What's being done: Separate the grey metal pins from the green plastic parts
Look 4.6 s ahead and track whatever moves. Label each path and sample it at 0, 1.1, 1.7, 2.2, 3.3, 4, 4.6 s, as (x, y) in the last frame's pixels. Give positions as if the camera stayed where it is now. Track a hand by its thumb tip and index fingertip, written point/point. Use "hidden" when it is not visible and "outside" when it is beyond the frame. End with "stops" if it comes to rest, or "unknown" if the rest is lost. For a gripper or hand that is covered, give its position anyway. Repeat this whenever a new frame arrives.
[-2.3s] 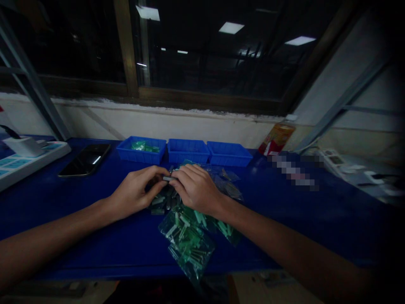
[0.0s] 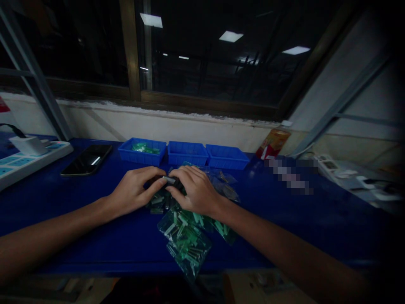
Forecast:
grey metal pin: (170, 180) (203, 151) (194, 158) hidden hidden hidden hidden
small bag of green parts: (158, 200) (158, 200) (158, 200) (158, 200) (157, 196) (157, 192) hidden
left hand: (165, 181)/(167, 180) (166, 183)/(169, 178) (166, 183)/(170, 186) (165, 185)/(170, 187) (148, 195)/(153, 186) (162, 197)/(168, 183) (169, 189)/(173, 180)
right hand: (169, 187)/(170, 179) (203, 153)/(204, 153) (195, 158)/(185, 154) (193, 158)/(193, 160) (190, 163)/(188, 162) (178, 188)/(178, 184) (181, 185)/(177, 183)

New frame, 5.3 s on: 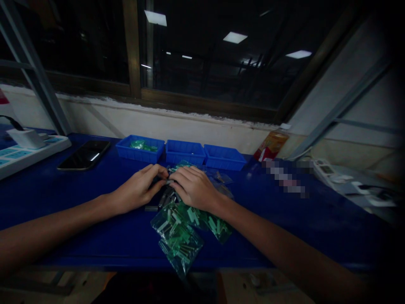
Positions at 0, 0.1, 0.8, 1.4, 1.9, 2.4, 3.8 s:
grey metal pin: (168, 180) (168, 180) (168, 182) (170, 180) (170, 179) (183, 170) (171, 185)
clear bag of green parts: (182, 250) (182, 250) (182, 250) (182, 250) (182, 250) (180, 240) (166, 208)
clear bag of green parts: (170, 223) (170, 223) (170, 223) (170, 223) (170, 223) (172, 209) (180, 170)
left hand: (164, 182)/(167, 177) (165, 184)/(168, 177) (165, 186)/(167, 185) (167, 181)/(167, 184) (168, 183)/(169, 183) (175, 282)/(206, 251) (166, 184)/(164, 189)
right hand: (173, 184)/(171, 181) (172, 182)/(172, 180) (171, 185)/(172, 182) (171, 185)/(171, 178) (173, 182)/(174, 180) (182, 171)/(182, 170) (172, 189)/(171, 184)

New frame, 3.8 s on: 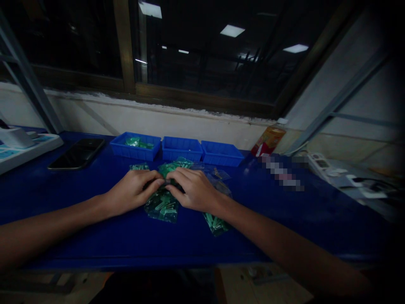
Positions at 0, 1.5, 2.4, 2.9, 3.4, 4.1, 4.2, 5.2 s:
left hand: (162, 182)/(160, 187) (162, 183)/(161, 183) (161, 183)/(165, 174) (161, 180)/(160, 180) (161, 181)/(163, 175) stops

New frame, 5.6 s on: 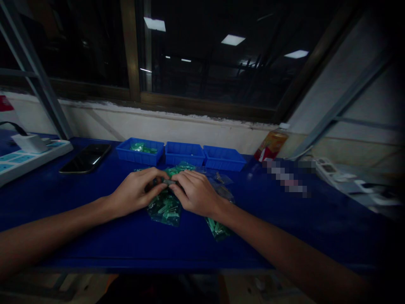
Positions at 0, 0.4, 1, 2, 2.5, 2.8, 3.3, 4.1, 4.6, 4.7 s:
left hand: (164, 185)/(167, 180) (164, 184)/(166, 182) (165, 185)/(165, 183) (164, 185)/(166, 181) (163, 184)/(164, 181) (161, 184)/(165, 174) (159, 179)/(159, 178) (164, 187)/(166, 180) (164, 185)/(161, 188) (164, 186)/(165, 183)

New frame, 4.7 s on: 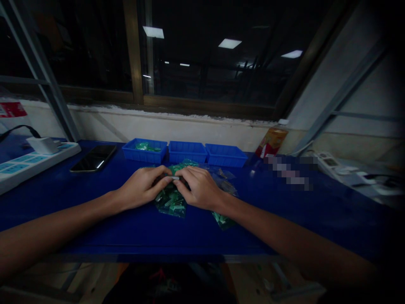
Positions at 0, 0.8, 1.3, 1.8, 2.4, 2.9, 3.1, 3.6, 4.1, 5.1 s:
left hand: (170, 180)/(171, 178) (170, 181)/(170, 183) (170, 181)/(169, 181) (169, 183)/(172, 178) (170, 183)/(173, 175) (170, 180)/(170, 179) (169, 178)/(165, 185) (170, 181)/(171, 178) stops

